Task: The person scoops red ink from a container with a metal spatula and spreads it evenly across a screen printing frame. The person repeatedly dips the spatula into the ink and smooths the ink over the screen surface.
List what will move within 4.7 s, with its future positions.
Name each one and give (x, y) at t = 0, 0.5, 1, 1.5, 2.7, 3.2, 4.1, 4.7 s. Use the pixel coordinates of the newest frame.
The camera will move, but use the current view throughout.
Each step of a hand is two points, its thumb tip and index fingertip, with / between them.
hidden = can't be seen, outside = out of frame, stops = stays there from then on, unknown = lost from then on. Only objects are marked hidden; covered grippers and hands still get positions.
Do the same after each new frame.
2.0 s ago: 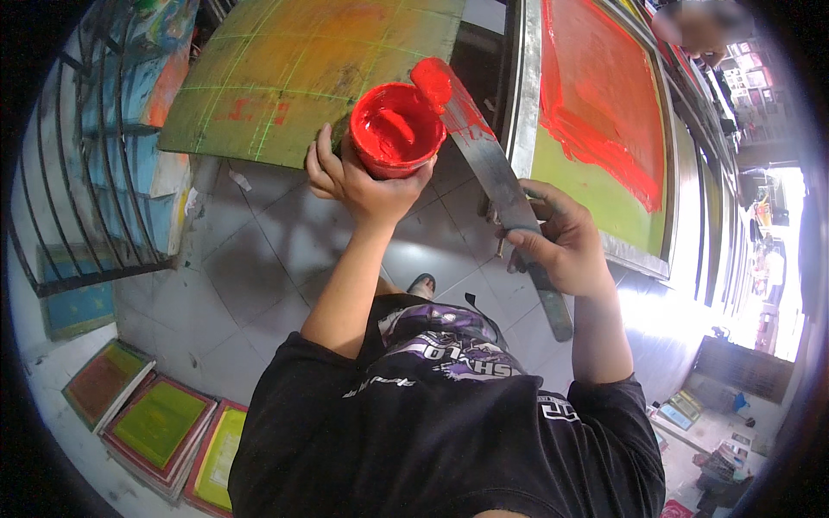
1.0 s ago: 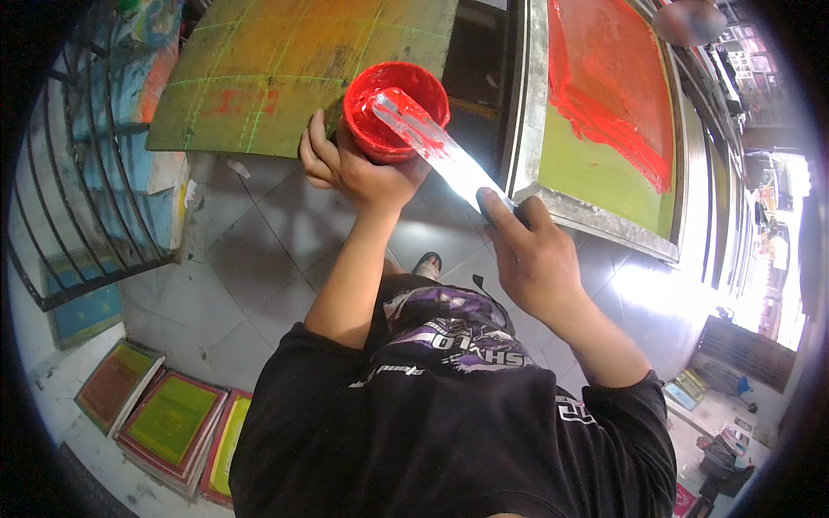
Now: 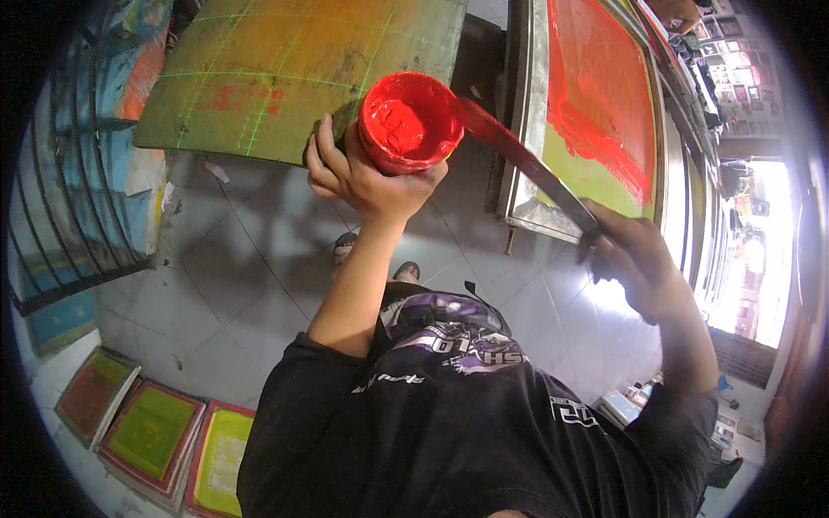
red plastic ink container: (409, 124) (397, 127) (401, 122) (401, 123) (402, 122) (384, 128) (369, 121) (376, 117)
long metal spatula with dark handle: (565, 199) (467, 190) (493, 232) (514, 252) (586, 208) (587, 169) (498, 199) (486, 212)
left hand: (446, 152)/(366, 112) (434, 151)/(359, 113) (442, 150)/(361, 110) (440, 153)/(366, 114) (430, 150)/(366, 112) (423, 166)/(353, 109) (403, 166)/(346, 109) (417, 163)/(349, 112)
right hand: (592, 248)/(570, 207) (480, 203)/(459, 186) (505, 248)/(489, 233) (534, 272)/(517, 258) (605, 250)/(591, 210) (589, 208)/(574, 184) (505, 225)/(513, 199) (494, 240)/(502, 212)

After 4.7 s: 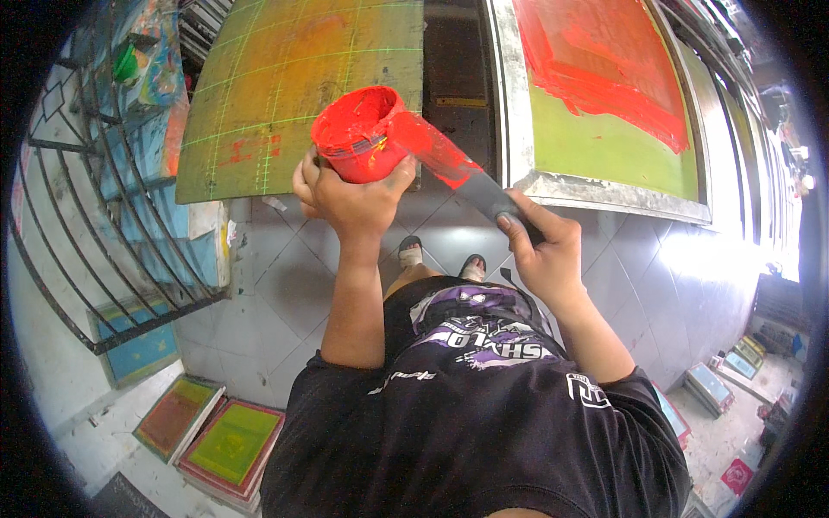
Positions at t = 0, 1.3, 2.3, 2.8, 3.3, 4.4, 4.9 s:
red plastic ink container: (363, 135) (367, 131) (407, 150) (411, 141) (410, 145) (388, 150) (384, 149)
long metal spatula with dark handle: (487, 196) (489, 193) (538, 79) (536, 73) (539, 126) (492, 138) (489, 142)
left hand: (412, 165)/(340, 137) (415, 163)/(349, 135) (433, 180)/(359, 129) (426, 178)/(367, 127) (433, 176)/(362, 129) (419, 179)/(349, 139) (415, 173)/(348, 139)
right hand: (501, 222)/(505, 192) (505, 220)/(509, 190) (597, 88)/(541, 53) (584, 72)/(534, 53) (576, 117)/(558, 98) (564, 152)/(499, 127) (544, 157)/(495, 134)

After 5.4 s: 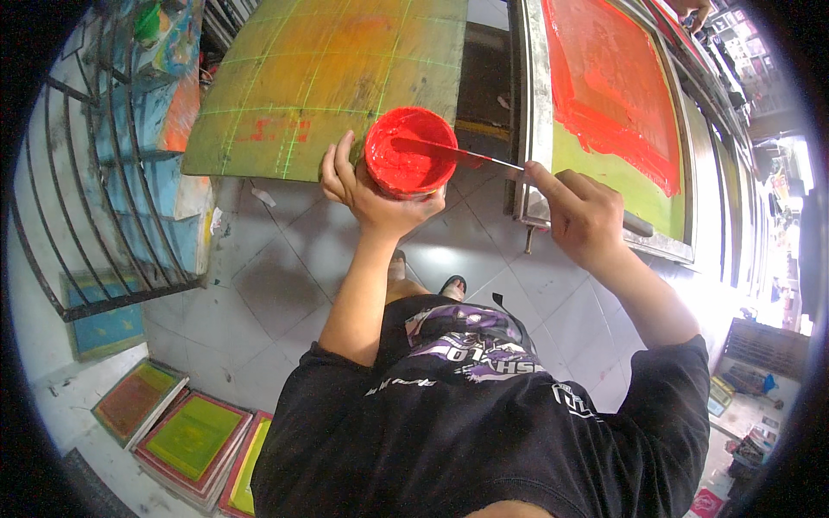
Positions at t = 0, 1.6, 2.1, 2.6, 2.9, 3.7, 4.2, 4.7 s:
red plastic ink container: (409, 154) (293, 175) (281, 170) (273, 172) (271, 174) (282, 173) (288, 177) (290, 178)
long metal spatula with dark handle: (518, 168) (660, 172) (671, 201) (693, 218) (685, 203) (670, 189) (651, 161) (629, 155)
left hand: (437, 180)/(374, 135) (330, 176)/(275, 168) (315, 174)/(275, 166) (310, 175)/(271, 171) (310, 177)/(265, 172) (318, 175)/(282, 165) (322, 180)/(278, 170) (324, 180)/(283, 171)
right hand: (554, 199)/(527, 161) (664, 189)/(664, 172) (676, 215)/(678, 196) (701, 230)/(701, 217) (690, 214)/(688, 199) (676, 201)/(675, 184) (662, 172)/(656, 155) (642, 165)/(634, 146)

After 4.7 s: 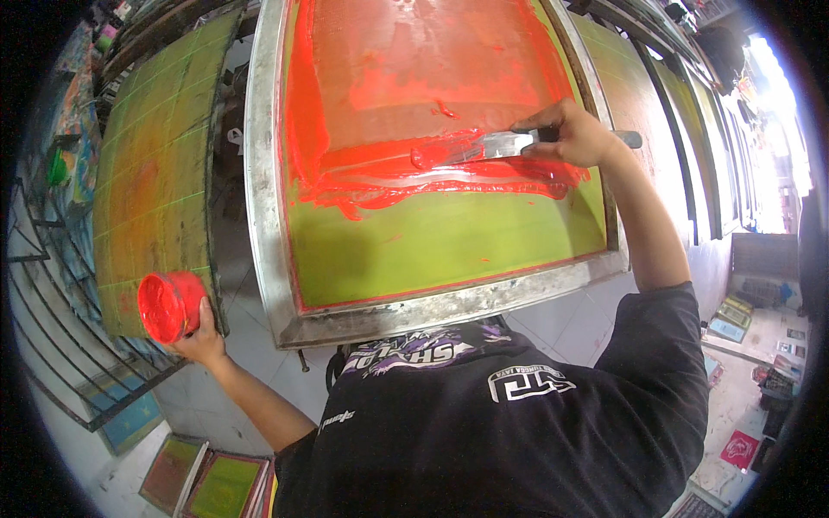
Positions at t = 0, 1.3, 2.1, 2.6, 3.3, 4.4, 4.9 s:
red plastic ink container: (172, 307) (196, 267) (215, 240) (214, 242) (213, 246) (218, 237) (220, 233)
long metal spatula with dark handle: (508, 144) (206, 211) (244, 183) (173, 241) (219, 191) (143, 227) (129, 266)
left hand: (197, 298)/(167, 302) (232, 269)/(179, 276) (253, 250)/(193, 256) (255, 247)/(192, 251) (253, 247)/(191, 251) (258, 248)/(195, 248) (262, 243)/(191, 247)
right hand: (530, 152)/(513, 129) (236, 178)/(195, 203) (284, 150)/(240, 172) (172, 221)/(183, 200) (216, 170)/(214, 156) (118, 209)/(118, 187) (107, 257)/(102, 245)

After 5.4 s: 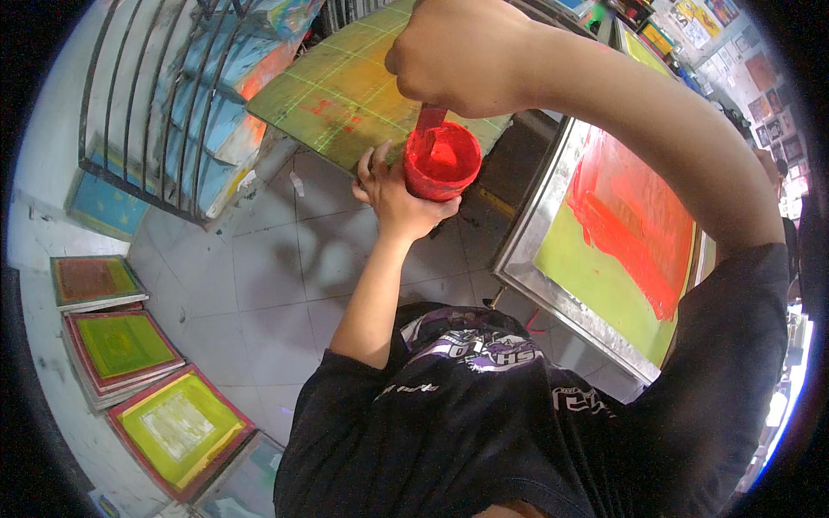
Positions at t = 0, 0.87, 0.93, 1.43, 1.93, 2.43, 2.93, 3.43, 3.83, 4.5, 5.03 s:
long metal spatula with dark handle: (433, 111) (446, 92) (441, 94) (470, 87) (504, 112) (501, 129) (534, 129) (487, 123) (493, 100) (525, 70) (494, 54)
right hand: (439, 87)/(445, 82) (482, 75)/(489, 68) (473, 78)/(481, 69) (500, 75)/(505, 70) (537, 107)/(552, 100) (545, 120)/(548, 122) (578, 133)/(537, 114) (516, 111)/(519, 110) (533, 91)/(533, 84) (582, 27)/(548, 9) (499, 2)/(499, 11)

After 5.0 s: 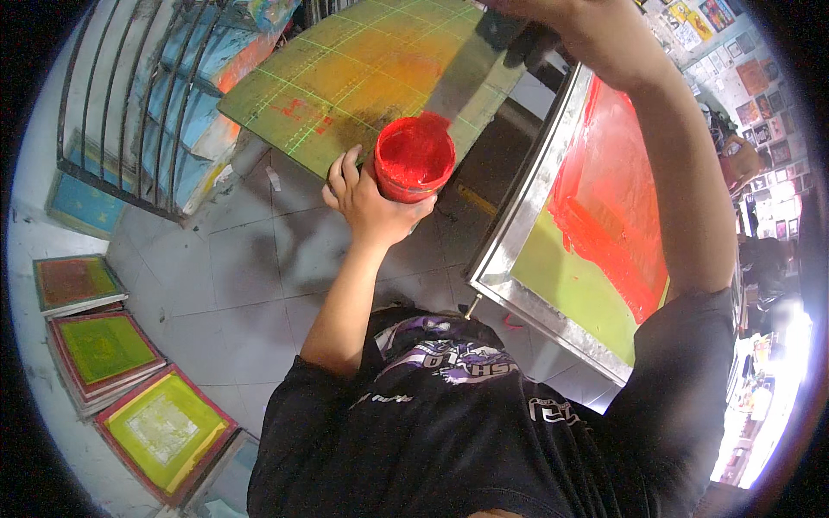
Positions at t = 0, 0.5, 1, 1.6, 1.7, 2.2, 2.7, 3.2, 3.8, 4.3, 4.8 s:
red plastic ink container: (413, 159) (410, 164) (414, 163) (412, 163) (410, 163) (410, 163) (411, 163) (408, 165) (378, 202) (395, 207) (406, 205)
long metal spatula with dark handle: (477, 58) (470, 79) (487, 72) (485, 76) (473, 78) (480, 78) (465, 71) (463, 86) (496, 170) (508, 224) (487, 202)
left hand: (429, 199)/(383, 153) (429, 201)/(384, 155) (428, 201)/(384, 154) (428, 202)/(384, 157) (426, 203)/(383, 157) (426, 203)/(384, 156) (427, 203)/(384, 155) (426, 205)/(384, 152) (410, 232)/(352, 186) (432, 236)/(362, 189) (429, 234)/(376, 187)
right hand: (487, 0)/(486, 10) (480, 24)/(483, 27) outside outside/(537, 14) outside/(517, 4) outside outside outside outside (617, 94)/(573, 114) (573, 79)/(549, 75)

